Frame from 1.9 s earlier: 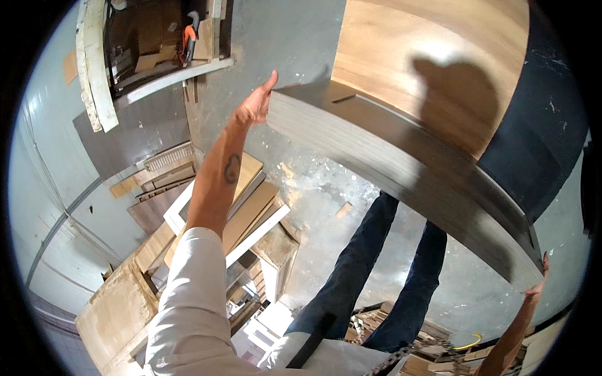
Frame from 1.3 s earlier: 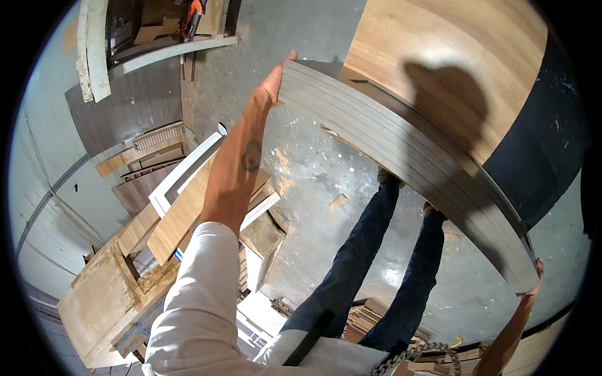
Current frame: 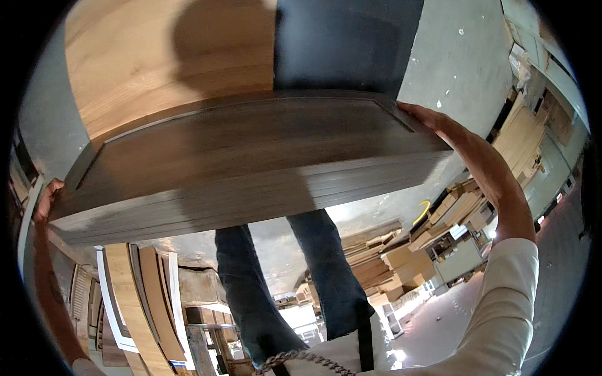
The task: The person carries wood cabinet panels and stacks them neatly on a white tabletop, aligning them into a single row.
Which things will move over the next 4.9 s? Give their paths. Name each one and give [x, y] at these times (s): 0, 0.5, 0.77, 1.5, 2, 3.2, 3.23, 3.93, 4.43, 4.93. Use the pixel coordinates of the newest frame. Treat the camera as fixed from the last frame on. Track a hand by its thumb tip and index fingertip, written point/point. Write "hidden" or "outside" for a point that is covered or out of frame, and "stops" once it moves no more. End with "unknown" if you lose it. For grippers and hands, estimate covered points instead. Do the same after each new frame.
stack of gray wood cabinet panels: [252, 155] [250, 151] [229, 164] [222, 164] [207, 269] [311, 371] [313, 370] [301, 358] [293, 351] [282, 349]
left hand: [59, 186]/[64, 180] [72, 161]/[71, 174] [79, 150]/[82, 168] [84, 160]/[92, 176] [76, 284]/[90, 267] [335, 355]/[332, 341] [338, 353]/[335, 339] [361, 340]/[364, 327] [347, 338]/[348, 327] [324, 340]/[324, 330]
right hand: [396, 99]/[386, 115] [389, 95]/[382, 111] [390, 95]/[382, 109] [390, 96]/[378, 109] [497, 154]/[478, 137] outside outside outside/[238, 367] [255, 365]/[250, 357] [246, 360]/[241, 354]

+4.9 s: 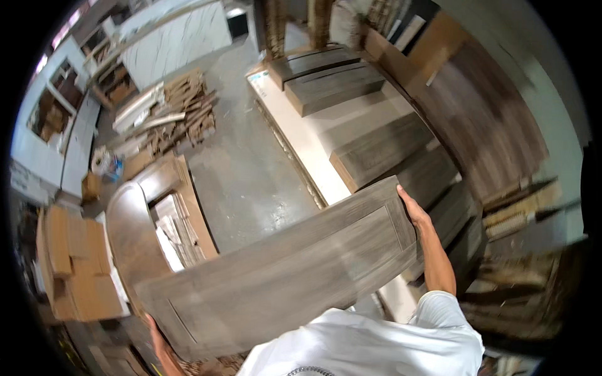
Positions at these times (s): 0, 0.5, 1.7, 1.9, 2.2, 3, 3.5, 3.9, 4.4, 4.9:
stack of gray wood cabinet panels: [287, 277] [256, 157] [284, 155] [283, 154] [295, 189] [316, 135] [336, 122] [346, 119] [352, 122] [345, 124]
left hand: [146, 313]/[162, 313] [141, 214]/[154, 224] [203, 201]/[207, 209] [203, 195]/[207, 207] [203, 193]/[206, 207] [246, 154]/[252, 165] [279, 135]/[284, 144] [295, 131]/[300, 141] [282, 146]/[279, 160] [300, 125]/[297, 127]
right hand: [400, 185]/[396, 189] [344, 86]/[352, 100] [331, 113]/[332, 121] [332, 113]/[333, 120] [329, 121]/[335, 119] [310, 152]/[325, 152] [339, 137]/[351, 139] [353, 133]/[365, 135] [347, 139]/[357, 149] [322, 156]/[321, 165]

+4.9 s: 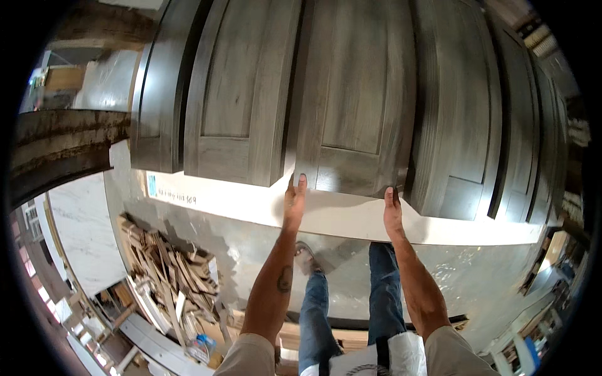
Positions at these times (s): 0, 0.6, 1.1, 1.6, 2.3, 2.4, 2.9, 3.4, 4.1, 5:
stack of gray wood cabinet panels: [355, 85] [351, 95] [375, 112] [366, 109] [356, 103] [347, 103] [346, 104] [344, 103] [351, 109] [354, 114]
left hand: [301, 177]/[294, 172] [296, 168]/[287, 168] [293, 144]/[292, 143] [284, 148]/[283, 148] [295, 165]/[296, 161] [304, 169]/[301, 164] [321, 167]/[305, 144] [318, 166]/[303, 145] [289, 152]/[297, 136] [311, 169]/[292, 141]
right hand: [390, 189]/[387, 187] [388, 179]/[386, 174] [392, 172]/[386, 167] [365, 186]/[387, 169] [381, 178]/[389, 167] [383, 180]/[390, 170] [392, 180]/[400, 180] [392, 179]/[399, 180] [396, 183]/[397, 166] [387, 179]/[403, 164]

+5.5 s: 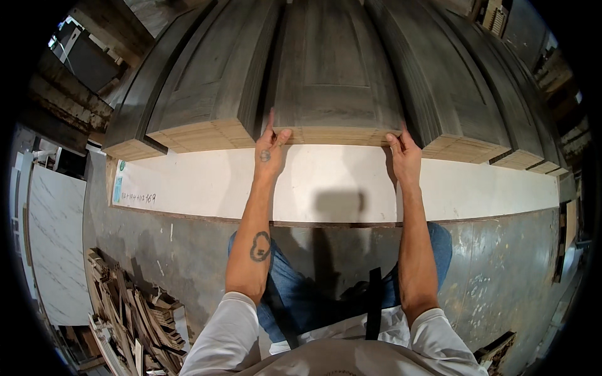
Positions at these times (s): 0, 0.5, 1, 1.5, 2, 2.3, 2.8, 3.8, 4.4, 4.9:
stack of gray wood cabinet panels: [331, 61] [333, 61] [333, 62] [335, 63] [335, 64] [336, 64] [335, 69] [336, 71] [333, 72] [345, 70]
left hand: [292, 129]/[272, 113] [295, 130]/[274, 111] [297, 131]/[286, 127] [298, 135]/[285, 136] [299, 135]/[288, 132] [303, 140]/[283, 130] [300, 141]/[281, 137] [301, 137]/[285, 132] [299, 144]/[281, 131] [258, 121]/[262, 122]
right hand: [390, 134]/[399, 122] [387, 137]/[398, 124] [388, 136]/[397, 146] [383, 140]/[390, 141] [385, 140]/[392, 144] [379, 144]/[391, 130] [379, 146]/[391, 137] [382, 138]/[390, 133] [377, 149]/[391, 140] [368, 140]/[390, 125]

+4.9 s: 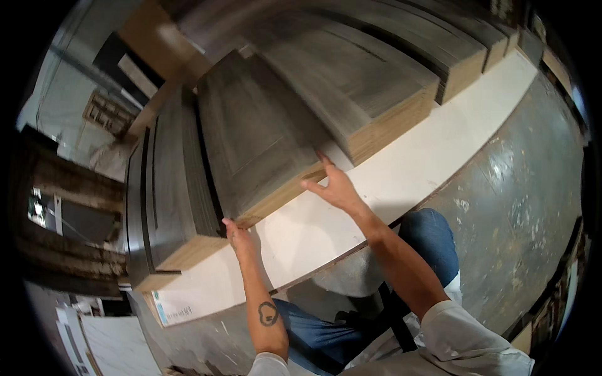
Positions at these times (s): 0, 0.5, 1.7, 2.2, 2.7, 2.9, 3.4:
stack of gray wood cabinet panels: [256, 136] [253, 131] [241, 150] stops
left hand: [223, 219]/[233, 214] [225, 218]/[229, 210] [264, 228]/[250, 222] [267, 223]/[252, 216] [262, 219]/[250, 211] stops
right hand: [306, 183]/[321, 152] [305, 180]/[320, 155] [334, 166]/[335, 143] [335, 164]/[335, 144] [336, 167]/[339, 160] stops

